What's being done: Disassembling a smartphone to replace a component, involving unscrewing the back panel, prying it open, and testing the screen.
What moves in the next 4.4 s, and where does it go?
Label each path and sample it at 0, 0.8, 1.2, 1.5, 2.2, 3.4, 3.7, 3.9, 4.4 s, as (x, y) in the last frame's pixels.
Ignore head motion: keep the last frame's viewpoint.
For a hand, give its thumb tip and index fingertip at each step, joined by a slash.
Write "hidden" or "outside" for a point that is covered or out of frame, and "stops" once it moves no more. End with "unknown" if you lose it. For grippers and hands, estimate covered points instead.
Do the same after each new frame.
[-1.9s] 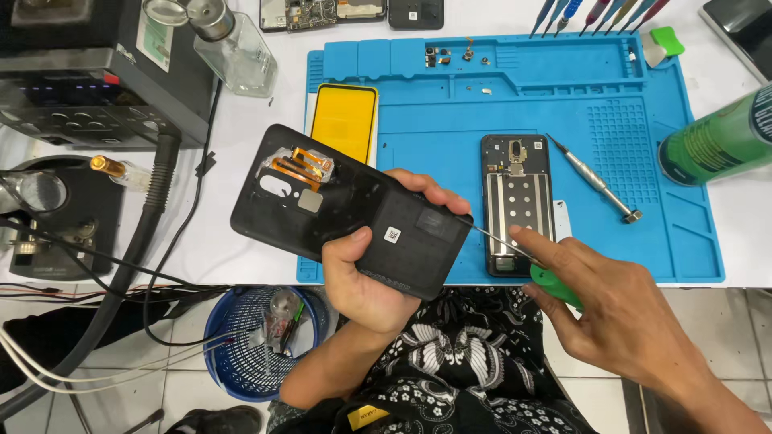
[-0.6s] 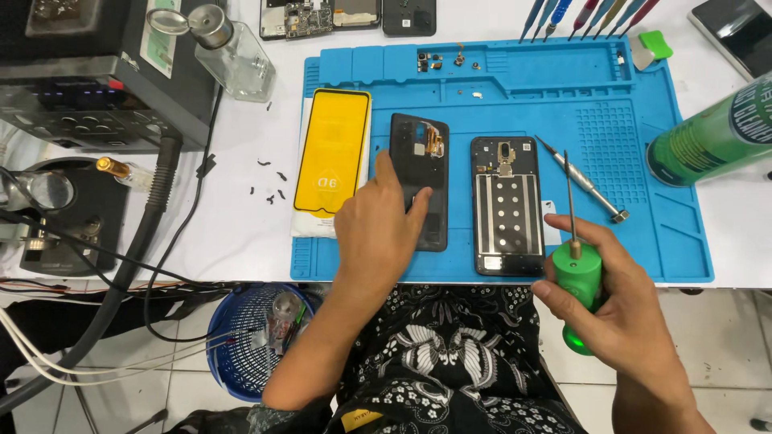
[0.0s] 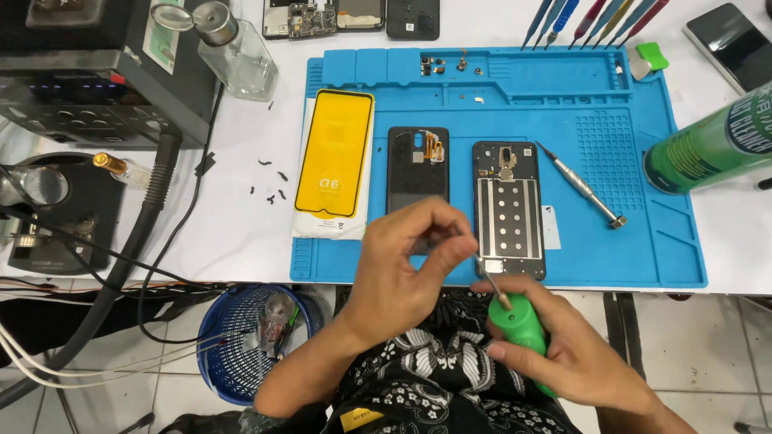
green electric glue remover tool: (523, 338) (564, 329) (556, 322) (559, 321) (640, 253) (632, 179) stops
silver precision screwdriver: (581, 187) (581, 187) (581, 187) (581, 187) (581, 187) (581, 187) (581, 187) (581, 187) (604, 161)
opened smartphone body with exposed battery: (508, 210) (508, 210) (508, 210) (508, 210) (508, 210) (507, 206) (496, 192) stops
left hand: (477, 240)/(471, 250) (297, 168)/(290, 204) (254, 177)/(256, 145) (350, 161)/(354, 144) (359, 146)/(343, 155) (446, 256)/(425, 207) (450, 253)/(431, 212) (451, 253)/(429, 215) (469, 233)/(456, 210)
right hand: (488, 348)/(477, 290) (529, 330)/(523, 278) (526, 322)/(523, 273) (528, 318)/(526, 271) (604, 242)/(636, 171) (493, 282)/(520, 206) (481, 262)/(513, 196) (491, 258)/(528, 188) (611, 180)/(622, 161)

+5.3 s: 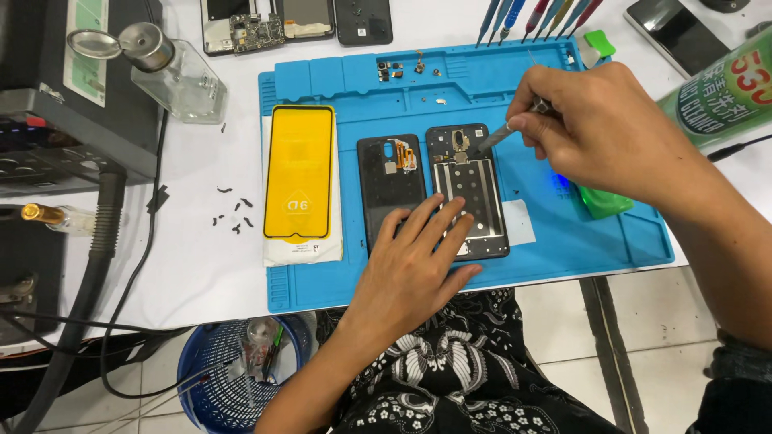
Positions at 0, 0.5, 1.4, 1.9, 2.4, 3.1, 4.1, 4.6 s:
silver precision screwdriver: (511, 125) (509, 122) (505, 116) hidden hidden (513, 125) (533, 126) (525, 126)
left hand: (480, 264)/(468, 219) (480, 264)/(468, 219) (482, 266)/(472, 218) (482, 265)/(471, 217) (484, 267)/(473, 218) (483, 264)/(468, 219) (398, 206)/(403, 196) (409, 207)/(406, 203)
right hand: (517, 123)/(521, 123) (472, 123)/(490, 120) (501, 129)/(488, 132) (489, 112)/(496, 132) (474, 126)/(490, 119) (504, 128)/(498, 131) (536, 120)/(530, 128) (505, 108)/(546, 130)

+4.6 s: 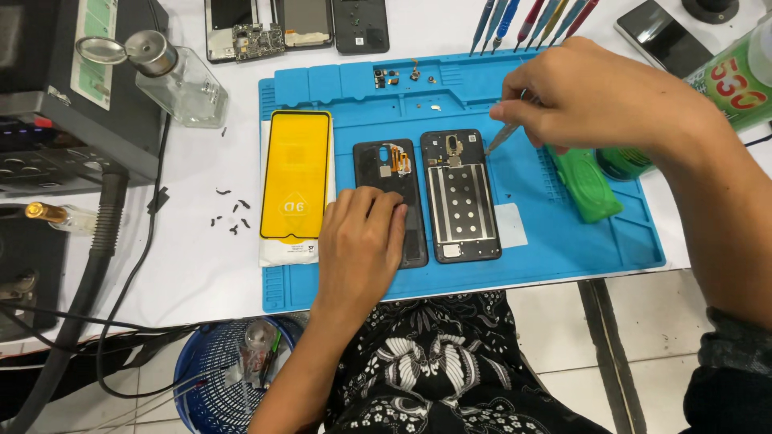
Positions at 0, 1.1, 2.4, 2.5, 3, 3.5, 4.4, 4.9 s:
silver precision screwdriver: (509, 128) (505, 130) (519, 118) (507, 133) (520, 121) (510, 133) (476, 116) (461, 120)
right hand: (494, 112)/(534, 134) (489, 115)/(503, 123) (497, 139)/(500, 118) (505, 123)/(510, 129) (496, 146)/(495, 108) (521, 123)/(514, 132) (479, 114)/(476, 118) (449, 110)/(466, 116)

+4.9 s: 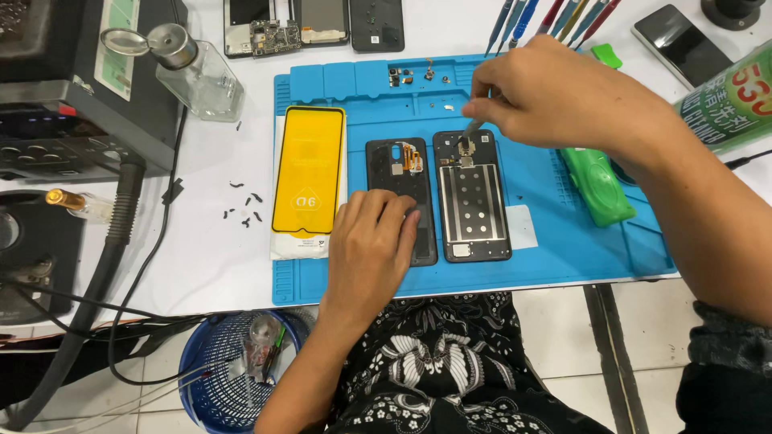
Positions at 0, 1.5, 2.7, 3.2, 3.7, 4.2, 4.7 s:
silver precision screwdriver: (478, 119) (482, 114) (482, 115) (493, 106) (472, 150) (482, 108) (475, 111)
right hand: (466, 110)/(482, 115) (470, 97)/(496, 104) (472, 108)/(466, 91) (503, 113)/(471, 102) (476, 152)/(467, 149) (481, 111)/(480, 110) (482, 104)/(473, 113)

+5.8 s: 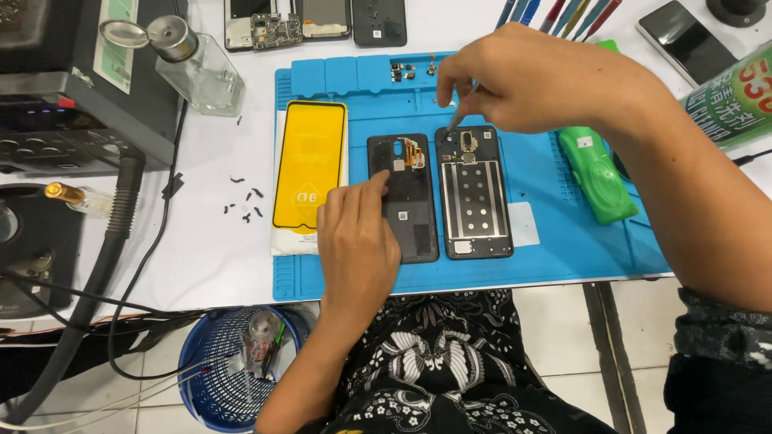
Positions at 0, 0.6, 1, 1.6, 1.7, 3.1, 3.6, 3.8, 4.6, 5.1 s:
silver precision screwdriver: (462, 112) (464, 111) (468, 111) (475, 109) (474, 109) (486, 101) (482, 100) (476, 101) (475, 104) (480, 94)
left hand: (370, 219)/(387, 174) (386, 204)/(390, 181) (389, 203)/(389, 181) (392, 202)/(390, 181) (392, 202)/(390, 181) (403, 205)/(404, 189) stops
right hand: (464, 106)/(446, 104) (452, 93)/(455, 89) (481, 100)/(461, 102) (471, 111)/(474, 116) (477, 108)/(472, 114) (496, 90)/(494, 96) (467, 76)/(514, 109) (483, 78)/(481, 93) (456, 87)/(513, 105) (474, 107)/(464, 82)

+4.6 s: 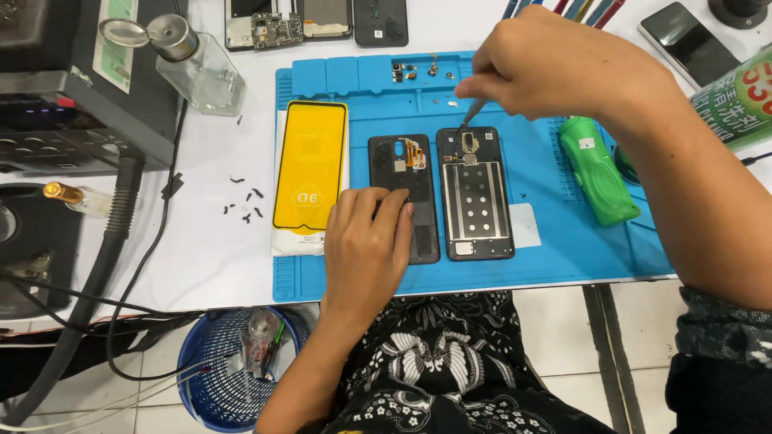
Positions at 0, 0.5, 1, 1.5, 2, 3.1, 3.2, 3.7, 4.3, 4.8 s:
silver precision screwdriver: (478, 104) (483, 94) (478, 105) (482, 103) (490, 97) (468, 157) (491, 127) (513, 101) (502, 113) (510, 98)
left hand: (409, 206)/(405, 190) (410, 207)/(406, 190) (410, 207)/(406, 190) (410, 206)/(406, 190) (407, 204)/(405, 190) (418, 210)/(408, 210) (407, 209)/(409, 205) (405, 207)/(408, 190) stops
right hand: (458, 87)/(516, 105) (476, 107)/(467, 82) (485, 85)/(479, 95) (476, 83)/(487, 93) (477, 102)/(474, 88) (470, 158)/(463, 161) (497, 125)/(498, 127) (524, 92)/(517, 97) (496, 96)/(528, 116) (489, 107)/(500, 104)

